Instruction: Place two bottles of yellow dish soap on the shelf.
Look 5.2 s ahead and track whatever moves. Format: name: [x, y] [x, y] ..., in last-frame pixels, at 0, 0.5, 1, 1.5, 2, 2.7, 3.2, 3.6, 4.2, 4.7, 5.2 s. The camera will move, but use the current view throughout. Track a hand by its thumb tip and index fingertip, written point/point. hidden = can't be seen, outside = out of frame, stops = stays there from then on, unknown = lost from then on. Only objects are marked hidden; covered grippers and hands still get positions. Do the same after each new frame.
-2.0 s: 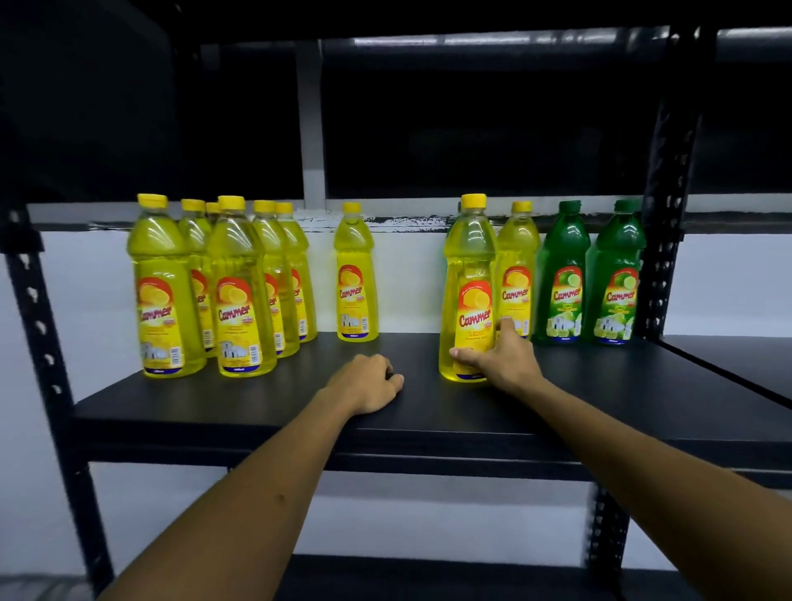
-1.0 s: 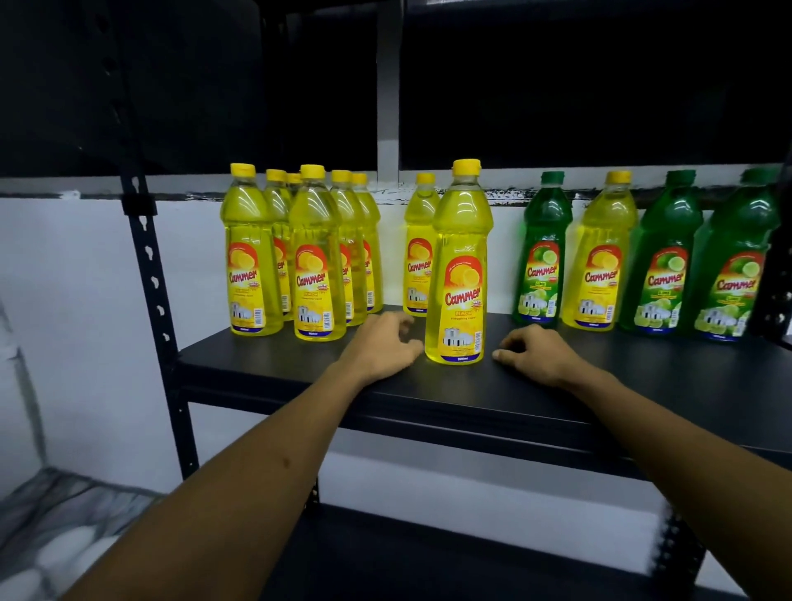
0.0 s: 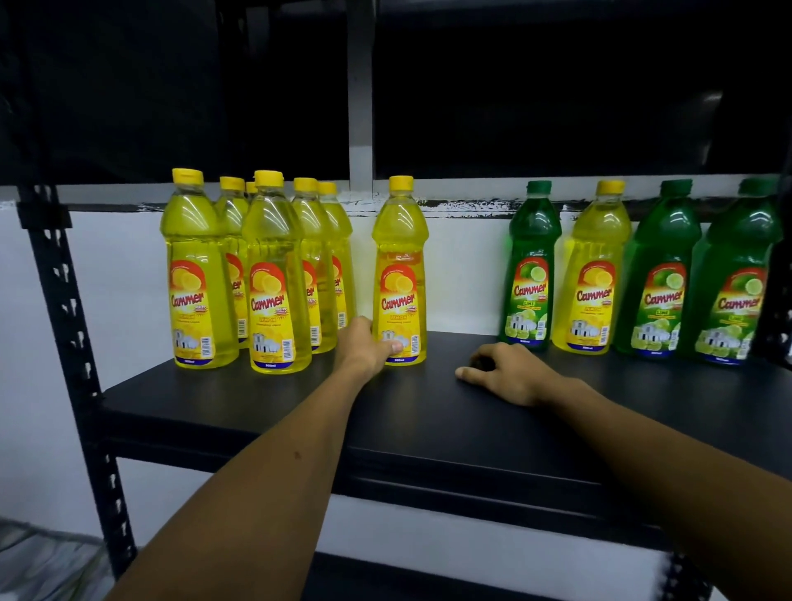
yellow dish soap bottle: [595, 269] [595, 269] [595, 269] [595, 269] [595, 269] [597, 268] [593, 267] [596, 277] [575, 286] stops
left hand: [402, 342]/[379, 331] [389, 338]/[379, 324] [389, 337]/[381, 322] [366, 347]/[357, 333] [441, 380]/[434, 390] [504, 366]/[489, 366] [503, 365]/[488, 365] [499, 371]/[487, 378] [500, 398]/[490, 401] [573, 389]/[511, 352] [603, 370]/[547, 344]
right hand: [456, 368]/[471, 364] [451, 361]/[465, 357] [453, 360]/[466, 356] [473, 368]/[482, 367] [524, 389]/[534, 396] [576, 330]/[609, 313] [564, 330]/[605, 323] [567, 349]/[610, 338] [580, 389]/[607, 357] [636, 398]/[652, 406] [633, 398]/[645, 403]

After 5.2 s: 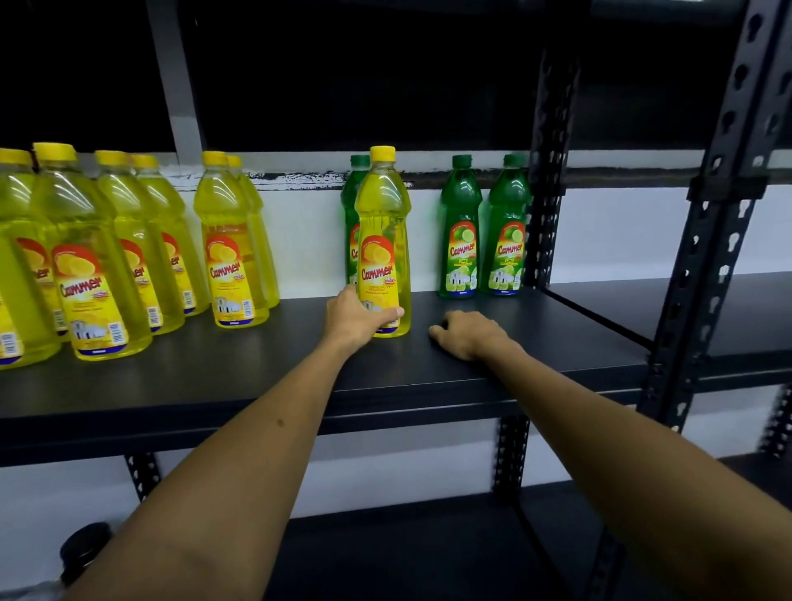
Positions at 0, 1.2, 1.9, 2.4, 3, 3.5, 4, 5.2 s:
yellow dish soap bottle: [384, 244] [248, 254] [209, 254] [208, 255] [209, 254] [205, 253] stops
green dish soap bottle: [353, 226] [353, 226] [353, 226] [353, 226] [353, 226] [353, 226] [353, 226] [326, 231]
left hand: [405, 308]/[371, 294] [273, 322]/[242, 311] [237, 319]/[195, 310] [234, 316]/[191, 309] [234, 317]/[188, 305] [211, 348]/[191, 341] [285, 341]/[272, 347] [322, 323]/[301, 334]
right hand: [431, 327]/[447, 330] [346, 331]/[367, 332] [319, 323]/[338, 327] [318, 324]/[337, 326] [318, 324]/[336, 327] [318, 332]/[336, 337] [332, 344]/[339, 348] [331, 291]/[353, 271]

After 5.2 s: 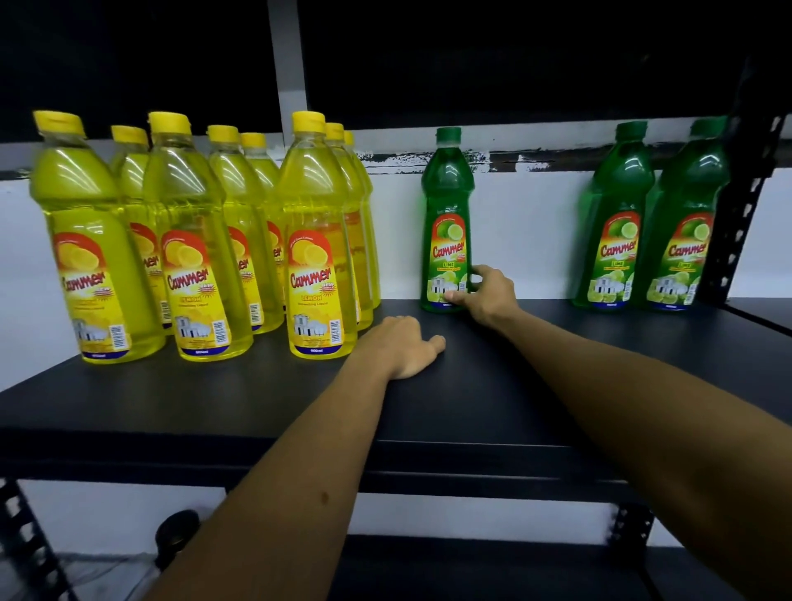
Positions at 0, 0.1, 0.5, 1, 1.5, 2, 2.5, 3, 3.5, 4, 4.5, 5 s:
green dish soap bottle: [618, 218] [618, 218] [618, 218] [618, 218] [622, 220] [609, 220] [564, 231] [497, 235] [451, 234] stops
left hand: [439, 334]/[411, 345] [439, 333]/[407, 338] [439, 333]/[405, 336] [440, 334]/[407, 344] [480, 331]/[449, 330] [475, 331]/[446, 332] [444, 351]/[426, 352] [425, 364]/[407, 371] [425, 361]/[392, 367] [425, 363]/[392, 371] [425, 362]/[393, 363] [425, 362]/[391, 372]
right hand: [444, 294]/[468, 271] [441, 294]/[466, 271] [440, 293]/[464, 275] [523, 292]/[544, 286] [604, 283]/[642, 266] [591, 287]/[627, 269] [551, 311]/[568, 293] [487, 317]/[504, 302] [442, 314]/[468, 299] [441, 312]/[464, 295] stops

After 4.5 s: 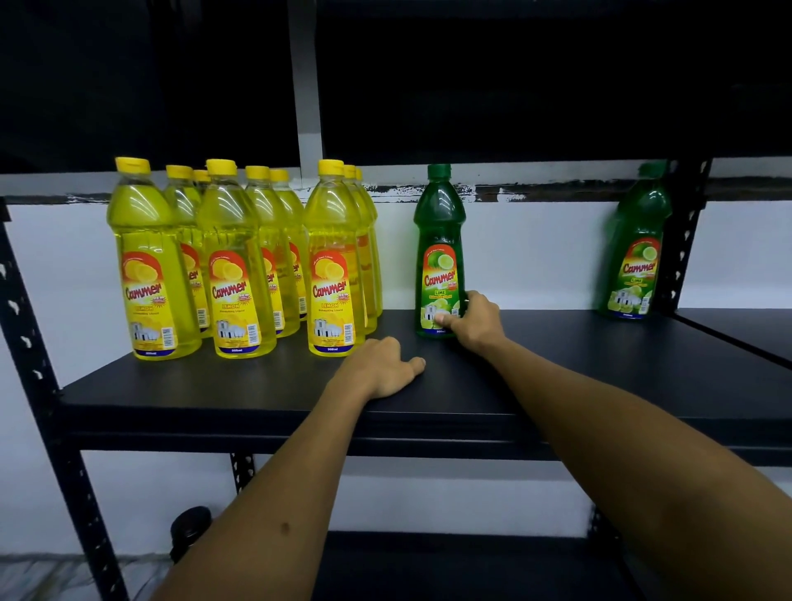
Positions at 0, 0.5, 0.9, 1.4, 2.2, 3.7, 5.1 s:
green dish soap bottle: [640, 243] [640, 243] [640, 243] [640, 243] [640, 243] [455, 264] [445, 262]
left hand: [423, 357]/[395, 360] [423, 357]/[394, 367] [422, 357]/[399, 369] [527, 345]/[507, 357] [548, 329]/[512, 323] [425, 367]/[387, 362] [422, 367]/[387, 359]
right hand: [434, 316]/[453, 303] [435, 316]/[454, 304] [458, 318]/[487, 299] [641, 315]/[658, 312] [620, 299]/[638, 284] [444, 337]/[467, 313] [437, 331]/[457, 310]

